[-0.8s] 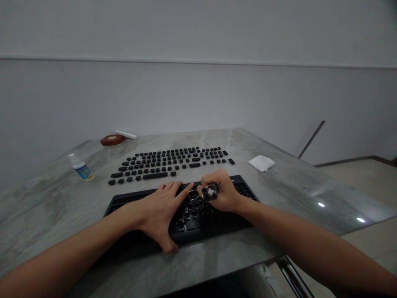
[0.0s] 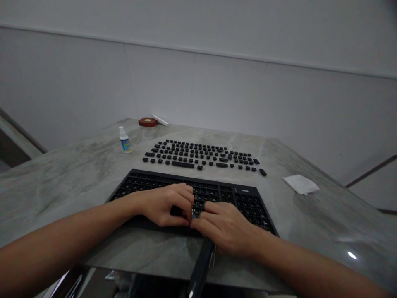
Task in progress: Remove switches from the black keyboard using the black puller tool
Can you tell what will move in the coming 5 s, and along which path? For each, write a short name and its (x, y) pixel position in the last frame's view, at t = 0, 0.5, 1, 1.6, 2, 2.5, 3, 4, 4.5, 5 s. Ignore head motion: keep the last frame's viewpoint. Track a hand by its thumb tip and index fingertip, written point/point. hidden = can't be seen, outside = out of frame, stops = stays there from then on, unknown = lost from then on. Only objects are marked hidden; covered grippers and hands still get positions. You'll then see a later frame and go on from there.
black puller tool: (203, 261) (233, 262) (228, 232) (221, 215) (223, 219) (222, 203) (210, 242) (223, 196) stops
left hand: (190, 225)/(186, 228) (188, 216)/(183, 222) (191, 216)/(189, 217) (192, 218)/(193, 219) (192, 215)/(196, 218) (194, 212)/(192, 215) (194, 228)/(194, 230) (192, 217)/(201, 224) stops
right hand: (197, 227)/(197, 230) (204, 248)/(196, 228) (202, 233)/(204, 234) (197, 222)/(207, 234) (198, 229)/(207, 235) (198, 216)/(214, 235) (198, 226)/(211, 236) (207, 203)/(224, 214) stops

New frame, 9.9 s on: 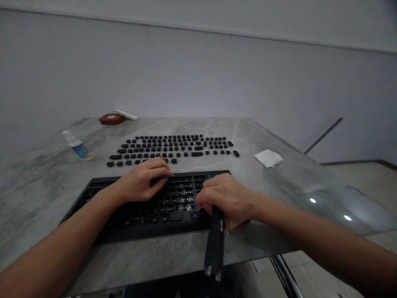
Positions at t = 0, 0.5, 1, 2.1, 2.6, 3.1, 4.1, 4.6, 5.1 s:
black puller tool: (216, 236) (179, 265) (175, 263) (183, 218) (186, 208) (192, 214) (191, 204) (196, 182) (208, 161)
wide black keycap: (176, 216) hidden hidden hidden hidden (178, 214) (175, 202) (178, 189) (170, 155)
left hand: (167, 179)/(174, 181) (163, 225)/(164, 226) (163, 221)/(160, 228) (171, 220)/(166, 217) (175, 224)/(167, 215) (171, 221)/(167, 215) (171, 207)/(166, 206) (180, 194)/(177, 192) (177, 160)/(177, 158)
right hand: (205, 214)/(200, 214) (171, 228)/(185, 231) (173, 230)/(181, 235) (184, 219)/(186, 220) (184, 214)/(187, 217) (188, 214)/(191, 212) (192, 204)/(192, 205) (191, 186)/(195, 190) (207, 167)/(207, 170)

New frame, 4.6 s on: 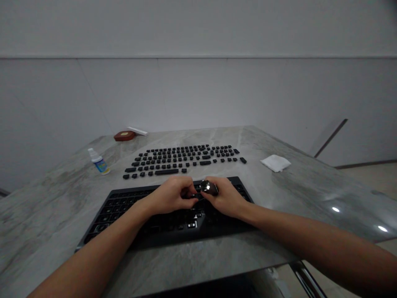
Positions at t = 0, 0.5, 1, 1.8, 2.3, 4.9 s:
black puller tool: (208, 188) (218, 168) (218, 169) (219, 168) (221, 167) (238, 212)
wide black keycap: (192, 195) (182, 164) (194, 169) (199, 168) (202, 170) (203, 170)
left hand: (194, 200)/(191, 198) (188, 169)/(187, 167) (191, 171)/(190, 169) (196, 169)/(195, 169) (196, 172)/(198, 173) (193, 207)/(193, 213)
right hand: (204, 192)/(208, 196) (218, 174)/(218, 176) (218, 174)/(220, 176) (218, 173)/(220, 175) (220, 170)/(224, 173) (212, 209)/(223, 210)

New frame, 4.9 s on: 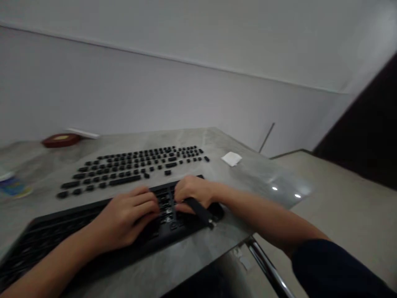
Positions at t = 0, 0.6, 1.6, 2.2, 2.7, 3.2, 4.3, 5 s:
black puller tool: (198, 210) (204, 242) (186, 240) (187, 220) (179, 207) (188, 223) (199, 196) (167, 215)
small black keycap: hidden hidden hidden hidden hidden hidden (171, 220) (160, 195)
left hand: (150, 218)/(152, 225) (159, 241)/(169, 222) (163, 226)/(168, 229) (167, 221)/(169, 224) (171, 233)/(174, 233) (172, 233)/(170, 238) (165, 222)/(174, 219) (160, 200)/(159, 196)
right hand: (174, 214)/(185, 212) (182, 229)/(190, 225) (173, 229)/(187, 222) (177, 226)/(188, 219) (173, 222)/(184, 216) (178, 221)/(188, 216) (173, 201)/(183, 206) (162, 203)/(157, 195)

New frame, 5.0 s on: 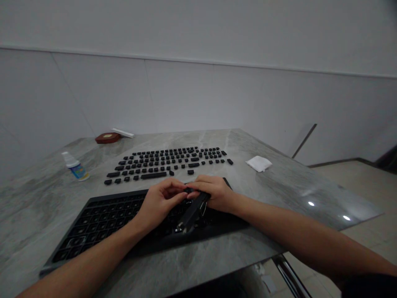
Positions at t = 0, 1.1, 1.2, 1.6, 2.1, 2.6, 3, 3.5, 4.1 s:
black puller tool: (194, 211) (204, 167) (203, 167) (204, 168) (203, 168) (239, 143) (219, 221) (216, 233) (220, 257)
small black keycap: (188, 190) hidden hidden hidden hidden (202, 170) stops
left hand: (188, 195)/(187, 192) (171, 174)/(172, 175) (170, 174)/(171, 175) (171, 175)/(170, 175) (170, 175)/(172, 173) (174, 169)/(175, 167) (192, 216)/(192, 210) (199, 228)/(191, 223) (200, 225)/(194, 225)
right hand: (190, 198)/(186, 191) (202, 172)/(204, 171) (202, 172)/(205, 171) (203, 173)/(204, 172) (202, 173)/(205, 172) (224, 142)/(216, 158) (197, 214)/(210, 212) (197, 216)/(212, 214) (202, 224)/(213, 223)

